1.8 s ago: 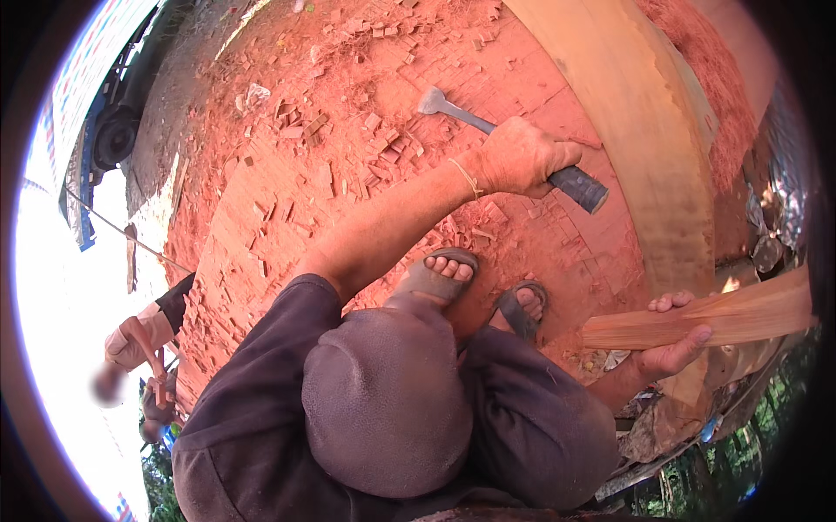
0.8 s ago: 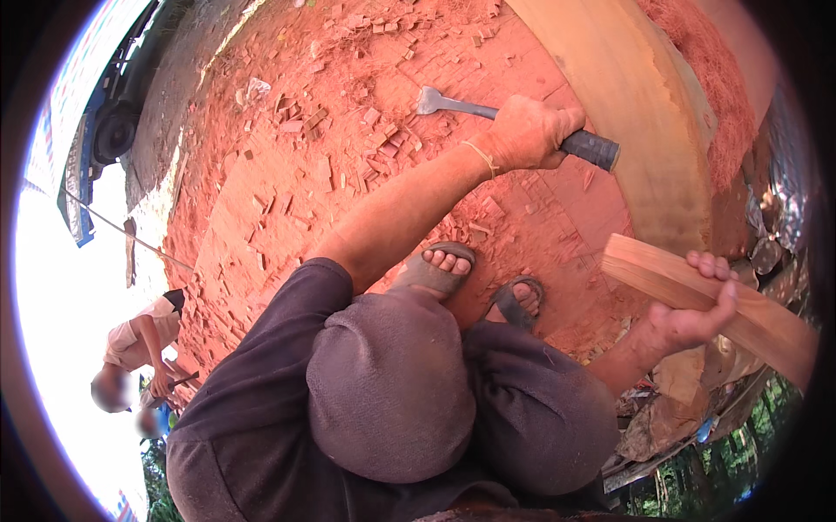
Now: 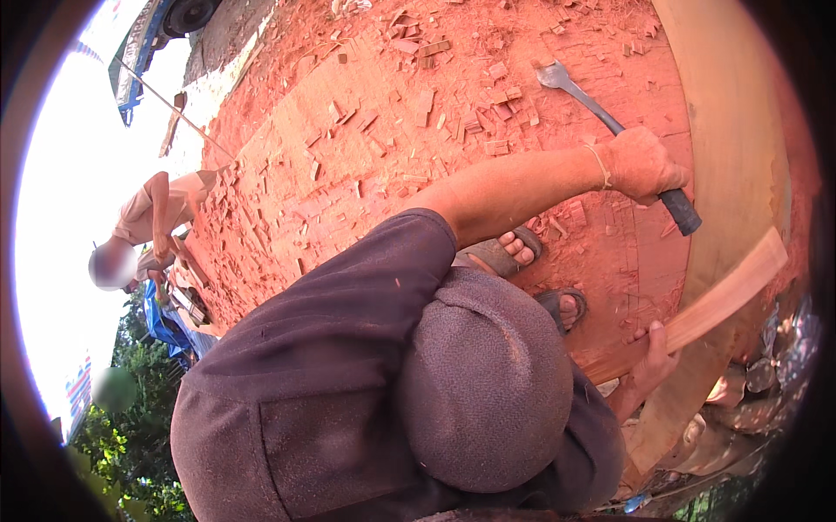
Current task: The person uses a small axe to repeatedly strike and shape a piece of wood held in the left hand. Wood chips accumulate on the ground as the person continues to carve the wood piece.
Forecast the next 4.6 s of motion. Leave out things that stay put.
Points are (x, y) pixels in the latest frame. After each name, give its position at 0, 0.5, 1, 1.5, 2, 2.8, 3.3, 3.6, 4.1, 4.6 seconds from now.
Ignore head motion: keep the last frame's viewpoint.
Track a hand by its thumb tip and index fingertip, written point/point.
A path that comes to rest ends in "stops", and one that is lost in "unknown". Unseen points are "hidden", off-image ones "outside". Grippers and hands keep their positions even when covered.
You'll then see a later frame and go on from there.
metal chisel with black handle: (624, 138) (525, 57) (664, 251) (607, 140) (556, 3) outside outside outside (590, 16) outside
wooden club (mallet stick): (692, 320) (634, 246) (706, 321) (650, 354) (650, 344) (637, 282) (637, 292) (635, 289) (632, 297) (634, 296)
left hand: (652, 191)/(658, 184) (567, 83)/(574, 74) (664, 310)/(676, 292) (641, 168)/(632, 149) outside outside unknown
right hand: (660, 325)/(665, 318) (600, 289)/(609, 277) (629, 349)/(632, 346) (610, 362)/(606, 361) (607, 354)/(607, 351) (595, 316)/(594, 316) (596, 321)/(594, 320) (594, 319)/(590, 318) (596, 314)/(594, 313) (598, 313)/(595, 312)

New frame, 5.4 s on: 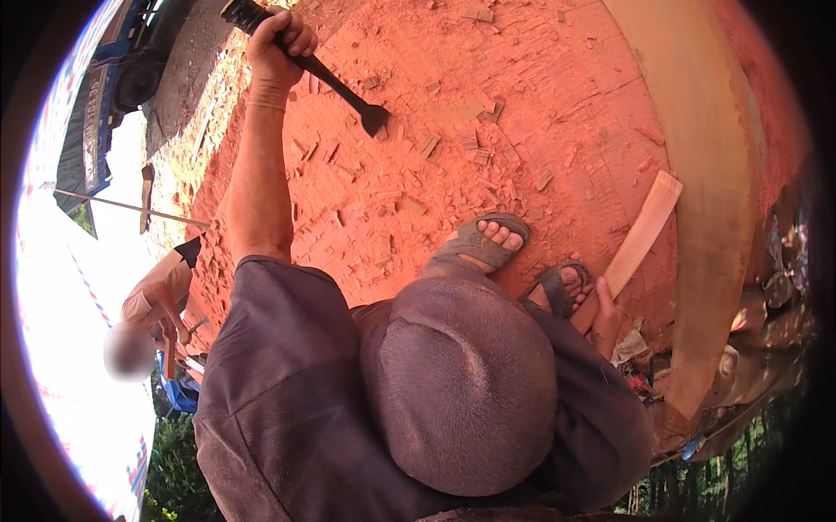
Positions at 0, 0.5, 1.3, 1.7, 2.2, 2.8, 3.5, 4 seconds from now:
metal chisel with black handle: (307, 61) (317, 87) (382, 65) (429, 59) outside outside outside (590, 177)
wooden club (mallet stick): (634, 251) (626, 255) (607, 237) (626, 198) (604, 177) (631, 181) (635, 178) (635, 201)
left hand: (277, 11)/(277, 23) (235, 53)/(258, 56) (371, 22)/(363, 31) (442, 33)/(421, 33) outside outside outside (627, 210)/(635, 196)
right hand: (602, 277)/(598, 278) (600, 275)/(595, 279) (575, 275)/(579, 268) (600, 217)/(613, 225) (583, 217)/(604, 217) (614, 218)/(638, 221) (616, 217)/(638, 225) (611, 244)/(612, 235)

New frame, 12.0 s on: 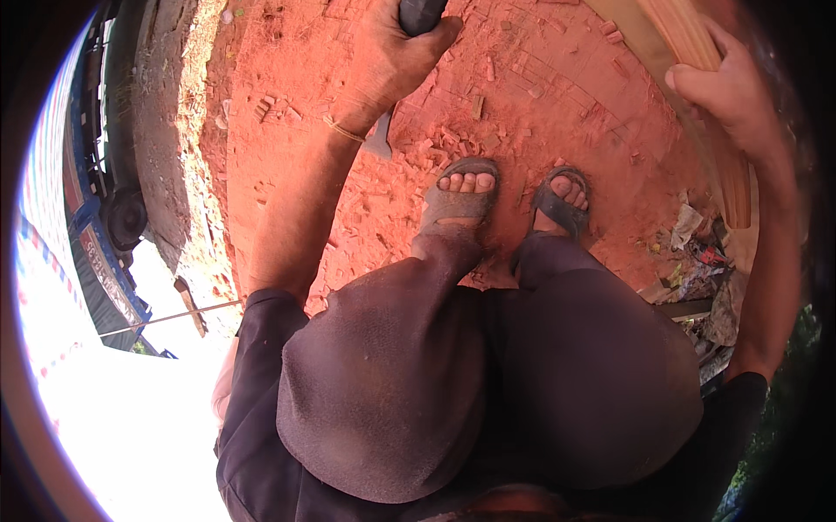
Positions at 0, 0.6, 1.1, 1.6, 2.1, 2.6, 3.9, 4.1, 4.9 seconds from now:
metal chisel with black handle: (395, 76) (421, 67) (415, 97) (503, 87) (508, 78) (502, 88) (481, 85) (482, 83) (500, 93)
wooden club (mallet stick): (705, 78) (733, 76) (711, 53) (700, 138) (766, 269) (761, 245) (747, 220) (697, 139) (753, 252)
left hand: (463, 20)/(438, 24) outside outside (566, 81)/(556, 55) (569, 82)/(560, 64) (558, 101)/(554, 85) (540, 97)/(534, 84) (531, 99)/(528, 85) (557, 104)/(551, 88)
right hand: (683, 62)/(675, 34) (692, 17)/outside (665, 17)/outside (668, 170)/(670, 157) (797, 257)/(790, 215) (774, 212)/(768, 202) (722, 192)/(726, 181) (646, 166)/(656, 152) (721, 231)/(727, 216)

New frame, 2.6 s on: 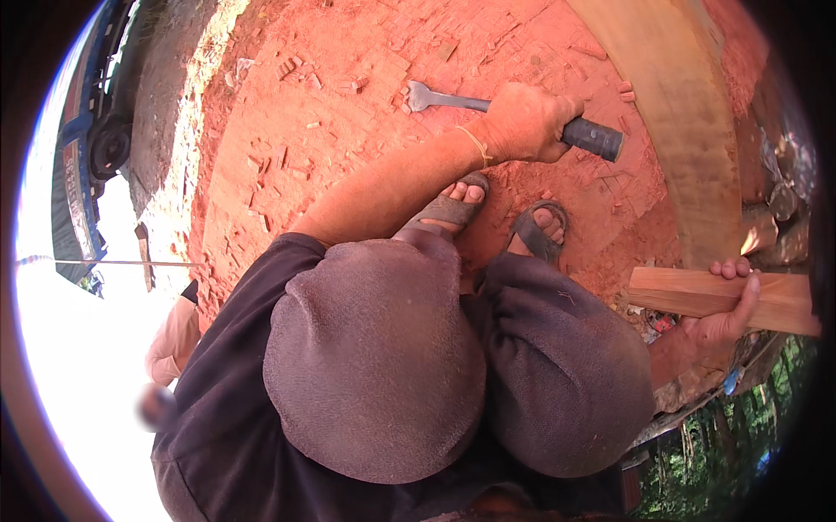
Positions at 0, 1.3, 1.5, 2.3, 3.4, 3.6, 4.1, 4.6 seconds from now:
metal chisel with black handle: (516, 114) (498, 105) (499, 104) (514, 116) (505, 123) (482, 120) (516, 122) (516, 108)
wooden club (mallet stick): (725, 296) (715, 272) (681, 193) (715, 306) (705, 281) (607, 176) (722, 301) (711, 244)
left hand: (563, 138)/(563, 122) (548, 130)/(546, 116) (539, 130)/(540, 117) (562, 138)/(561, 123) (544, 145)/(542, 131) (522, 153)/(524, 132) (554, 160)/(559, 141) (560, 137)/(561, 121)
right hand: (742, 267)/(737, 260) (695, 244)/(700, 236) (630, 208)/(642, 199) (688, 282)/(695, 272) (662, 244)/(670, 232) (569, 239)/(584, 224) (679, 292)/(690, 283) (660, 244)/(675, 228)

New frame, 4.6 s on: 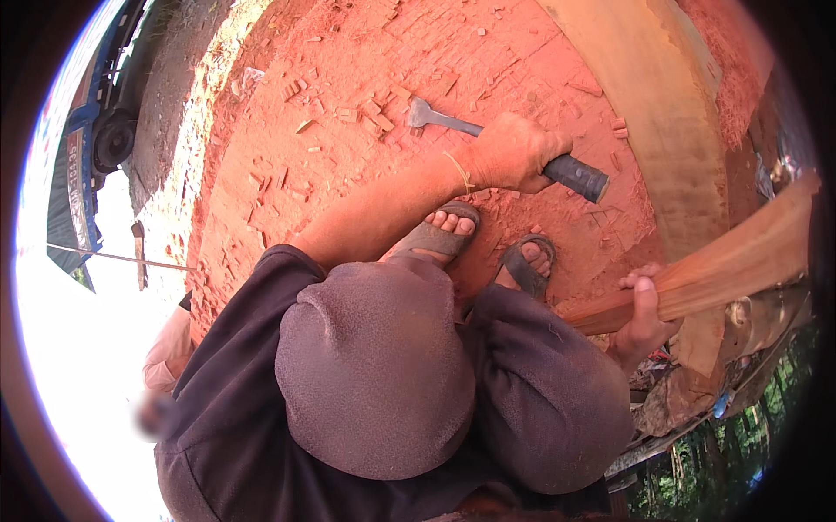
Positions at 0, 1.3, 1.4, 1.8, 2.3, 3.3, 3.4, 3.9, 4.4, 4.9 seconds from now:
metal chisel with black handle: (509, 145) (502, 101) (504, 95) (492, 93) (422, 114) (486, 123) (486, 123) (482, 124) (475, 123) (470, 114)
wooden club (mallet stick): (692, 281) (700, 258) (728, 289) (707, 252) (631, 176) (724, 305) (737, 296) (721, 287) (704, 288) (682, 236)
left hand: (550, 175)/(552, 160) (547, 123)/(544, 109) (548, 116)/(544, 101) (537, 114)/(535, 101) (479, 134)/(473, 118) (531, 147)/(527, 134) (530, 146)/(527, 133) (522, 145)/(523, 134) (517, 143)/(515, 131) (512, 136)/(510, 121)
right hand: (641, 280)/(657, 264) (664, 258)/(668, 246) (735, 260)/(732, 244) (670, 253)/(676, 238) (586, 235)/(596, 219) (727, 285)/(739, 264) (739, 277)/(749, 256) (685, 249)/(701, 232) (663, 263)/(676, 244) (611, 213)/(630, 198)

